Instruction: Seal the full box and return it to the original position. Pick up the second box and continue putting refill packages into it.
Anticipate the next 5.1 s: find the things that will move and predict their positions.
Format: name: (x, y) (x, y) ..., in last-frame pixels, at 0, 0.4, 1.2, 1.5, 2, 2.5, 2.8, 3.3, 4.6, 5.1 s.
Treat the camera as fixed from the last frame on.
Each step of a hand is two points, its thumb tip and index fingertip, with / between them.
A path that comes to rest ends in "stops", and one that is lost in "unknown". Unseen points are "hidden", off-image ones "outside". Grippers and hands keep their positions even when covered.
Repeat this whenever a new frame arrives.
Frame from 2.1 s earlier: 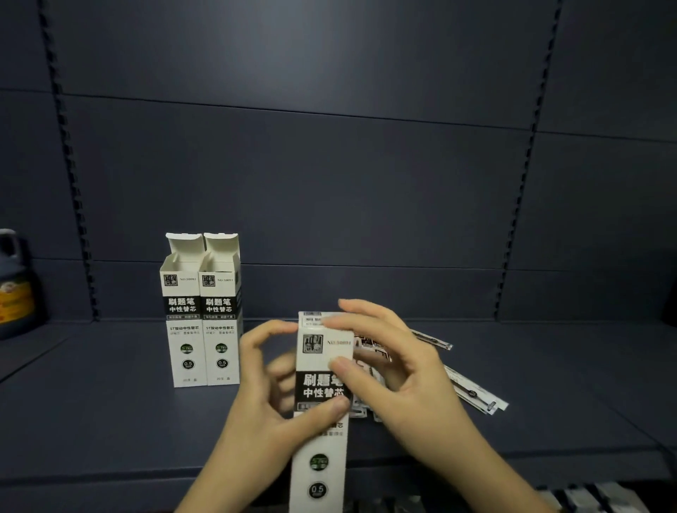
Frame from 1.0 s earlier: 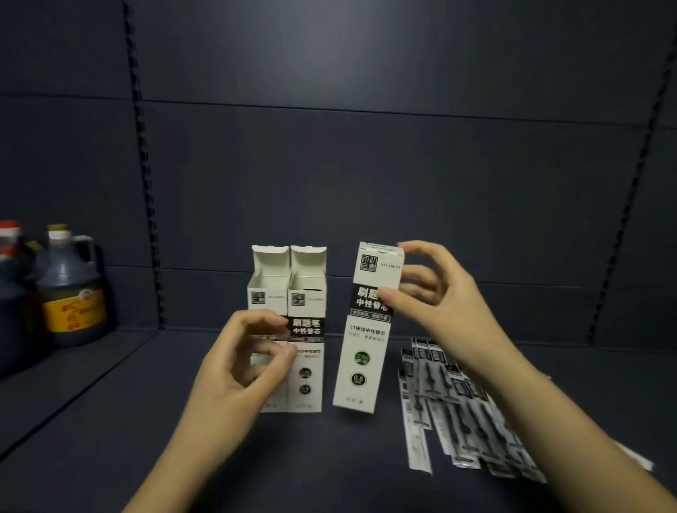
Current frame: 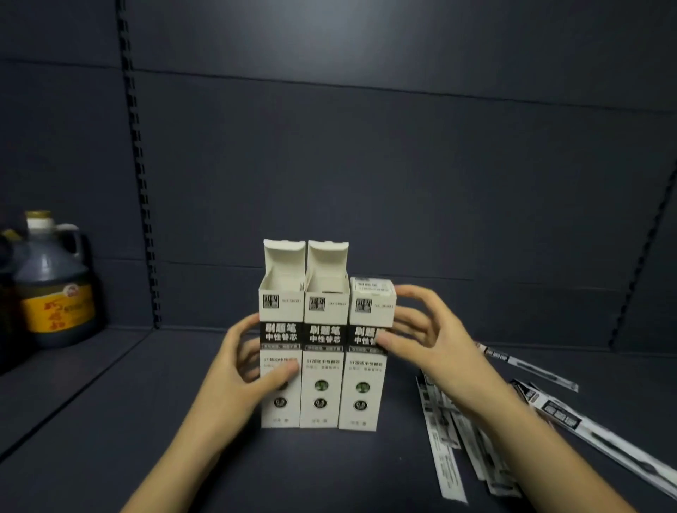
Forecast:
white pen refill box: (280, 349) (275, 362) (309, 432) (352, 455) (487, 460) outside outside (577, 503) outside outside
pen refill packet: (592, 436) (592, 436) (592, 436) (592, 436) (592, 436) (592, 436) (570, 418) (596, 415) outside outside
left hand: (293, 374)/(271, 320) (294, 393)/(272, 338) (340, 476)/(311, 396) (388, 506)/(358, 418) (511, 484)/(498, 414) outside/(549, 457) outside/(581, 441) outside/(535, 415) outside/(644, 475) outside/(638, 477)
right hand: (380, 345)/(392, 298) (392, 385)/(402, 328) (430, 441)/(444, 401) (472, 510)/(479, 476) (657, 498)/outside (648, 456)/(650, 464) (590, 427)/(599, 424) (635, 436)/(619, 432) outside outside

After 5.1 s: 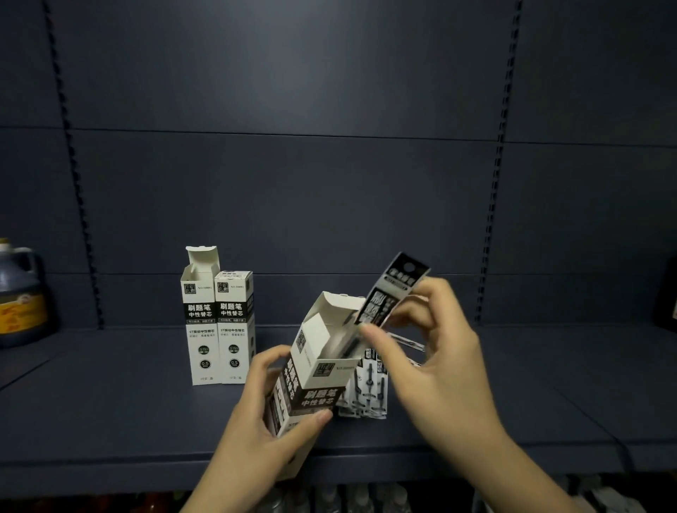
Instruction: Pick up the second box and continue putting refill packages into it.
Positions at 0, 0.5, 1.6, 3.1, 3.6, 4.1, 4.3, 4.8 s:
white pen refill box: (307, 397) (299, 392) (301, 402) (293, 404) (292, 412) (302, 408) stops
pen refill packet: (370, 315) (332, 339) hidden hidden hidden hidden hidden hidden
pen refill packet: (420, 371) (420, 371) (425, 374) (399, 280) (371, 296) (346, 329) (346, 329) (340, 350)
left hand: (336, 423)/(307, 354) (329, 416)/(302, 352) (318, 422)/(295, 359) (314, 426)/(288, 358) (308, 433)/(288, 367) (322, 432)/(299, 362) (324, 429)/(300, 359) (326, 431)/(305, 365)
right hand: (359, 328)/(384, 303) (327, 368)/(322, 355) (429, 376)/(438, 381) (392, 291)/(386, 282) (354, 299)/(363, 294) (343, 316)/(356, 349) (346, 328)/(345, 323) (350, 341)/(361, 383)

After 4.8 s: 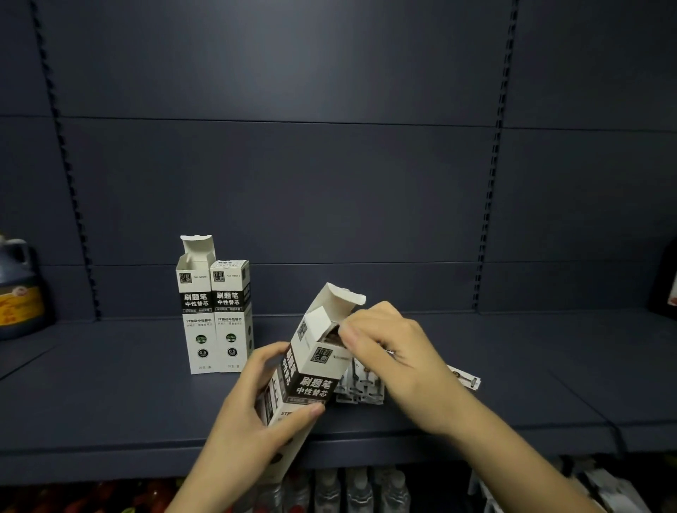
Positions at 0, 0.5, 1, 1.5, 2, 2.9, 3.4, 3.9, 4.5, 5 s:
white pen refill box: (303, 393) (296, 395) (283, 389) (285, 389) (286, 389) (297, 397) stops
pen refill packet: (461, 378) (461, 378) (422, 359) (428, 362) (400, 359) (385, 258) (360, 287) (334, 320) hidden hidden
left hand: (323, 416)/(302, 352) (312, 419)/(296, 356) (299, 408)/(280, 347) (303, 405)/(285, 347) (305, 405)/(286, 348) (318, 418)/(300, 353) (323, 420)/(307, 356) (323, 415)/(304, 350) (323, 424)/(308, 359) (323, 421)/(305, 356)
right hand: (345, 326)/(357, 367) (387, 301)/(376, 323) (429, 372)/(430, 364) (441, 378)/(439, 366) (411, 369)/(414, 364) (375, 269)/(381, 251) (366, 269)/(361, 297) (344, 313)/(334, 307) (319, 365)/(309, 356) (440, 368)/(439, 347)

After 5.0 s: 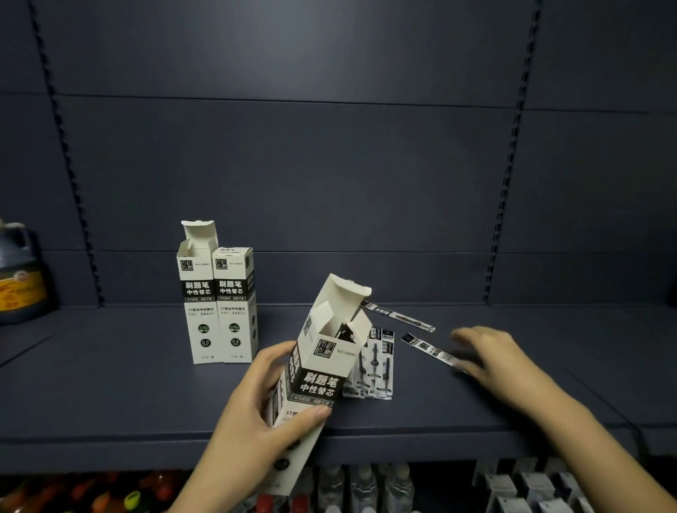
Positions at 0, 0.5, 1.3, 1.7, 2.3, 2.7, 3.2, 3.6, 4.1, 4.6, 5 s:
white pen refill box: (307, 396) (310, 397) (300, 404) (309, 413) (312, 417) (314, 413) (316, 414) (318, 422) (302, 421) (294, 428) (289, 429)
pen refill packet: (442, 355) (444, 359) (390, 396) (423, 304) (411, 295) (379, 324) (357, 345) hidden hidden hidden hidden
left hand: (331, 419)/(312, 351) (334, 424)/(314, 352) (326, 429)/(308, 361) (332, 441)/(311, 366) (334, 444)/(310, 367) (336, 438)/(314, 366) (337, 437)/(315, 363) (341, 447)/(317, 370) (327, 447)/(307, 369) (321, 458)/(301, 378) (315, 458)/(296, 378)
right hand: (452, 363)/(450, 341) (484, 377)/(466, 374) (444, 381)/(441, 380) (397, 324)/(391, 321) (392, 309)/(409, 287) (393, 293)/(416, 349) (350, 347)/(357, 355) (325, 373)/(369, 401) (399, 343)/(399, 351) (369, 373)/(388, 366) (409, 382)/(404, 374)

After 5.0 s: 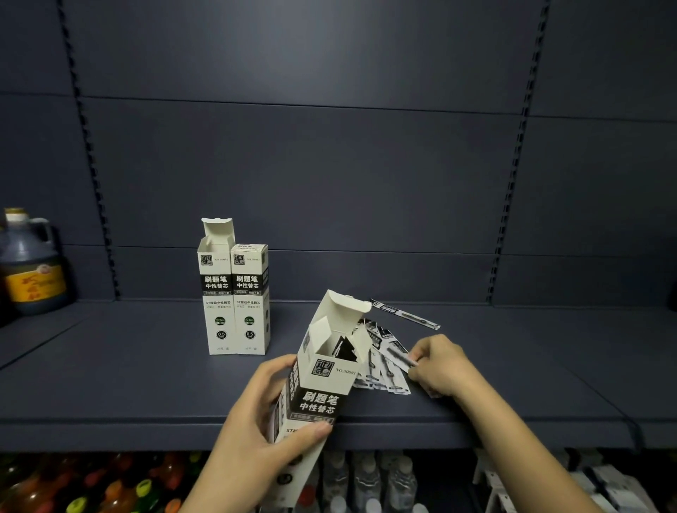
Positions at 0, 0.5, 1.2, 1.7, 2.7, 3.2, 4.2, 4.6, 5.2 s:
white pen refill box: (308, 410) (310, 407) (331, 410) (335, 408) (334, 410) (326, 411) (319, 405) (313, 400) (314, 408)
pen refill packet: (396, 353) (418, 328) (467, 284) (427, 312) (383, 339) hidden hidden hidden hidden
pen refill packet: hidden hidden (432, 370) (432, 370) (432, 370) (432, 370) (411, 361) (412, 352) (439, 331)
left hand: (333, 436)/(313, 365) (336, 431)/(316, 363) (355, 438)/(332, 365) (360, 435)/(331, 358) (355, 436)/(336, 363) (351, 448)/(334, 372) (341, 442)/(320, 364) (338, 428)/(317, 358) (327, 433)/(311, 367)
right hand: (416, 375)/(411, 368) (399, 361)/(405, 367) (432, 289)/(414, 331) (391, 334)/(397, 343) (366, 341)/(391, 393) (336, 387)/(353, 435) (415, 377)/(428, 368) (430, 372)/(428, 369) (432, 366)/(434, 355)

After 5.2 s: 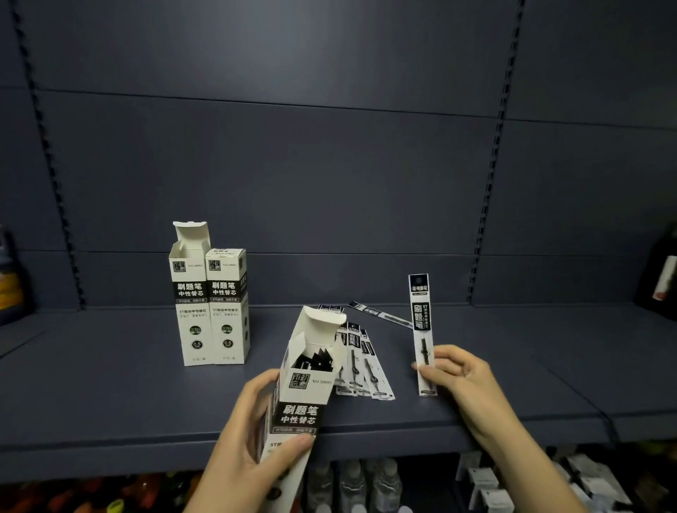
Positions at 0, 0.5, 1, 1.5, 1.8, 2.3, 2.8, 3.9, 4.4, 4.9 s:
white pen refill box: (295, 421) (291, 425) (284, 434) (280, 431) (273, 424) (283, 419) (282, 427) (282, 412) (284, 408) (286, 404)
pen refill packet: (422, 334) (412, 337) (400, 308) (366, 315) (334, 334) (321, 355) hidden hidden hidden hidden
left hand: (310, 447)/(292, 378) (312, 455)/(290, 377) (311, 466)/(291, 388) (305, 457)/(287, 382) (297, 450)/(278, 376) (302, 448)/(278, 372) (309, 468)/(292, 390) (315, 466)/(283, 382) unknown
right hand: (416, 370)/(418, 359) (382, 371)/(377, 367) (372, 327)/(372, 324) (358, 309)/(356, 345) (331, 332)/(331, 325) (312, 357)/(312, 374) (271, 413)/(306, 434) (354, 332)/(355, 340) (343, 356)/(353, 356) (349, 357)/(354, 351)

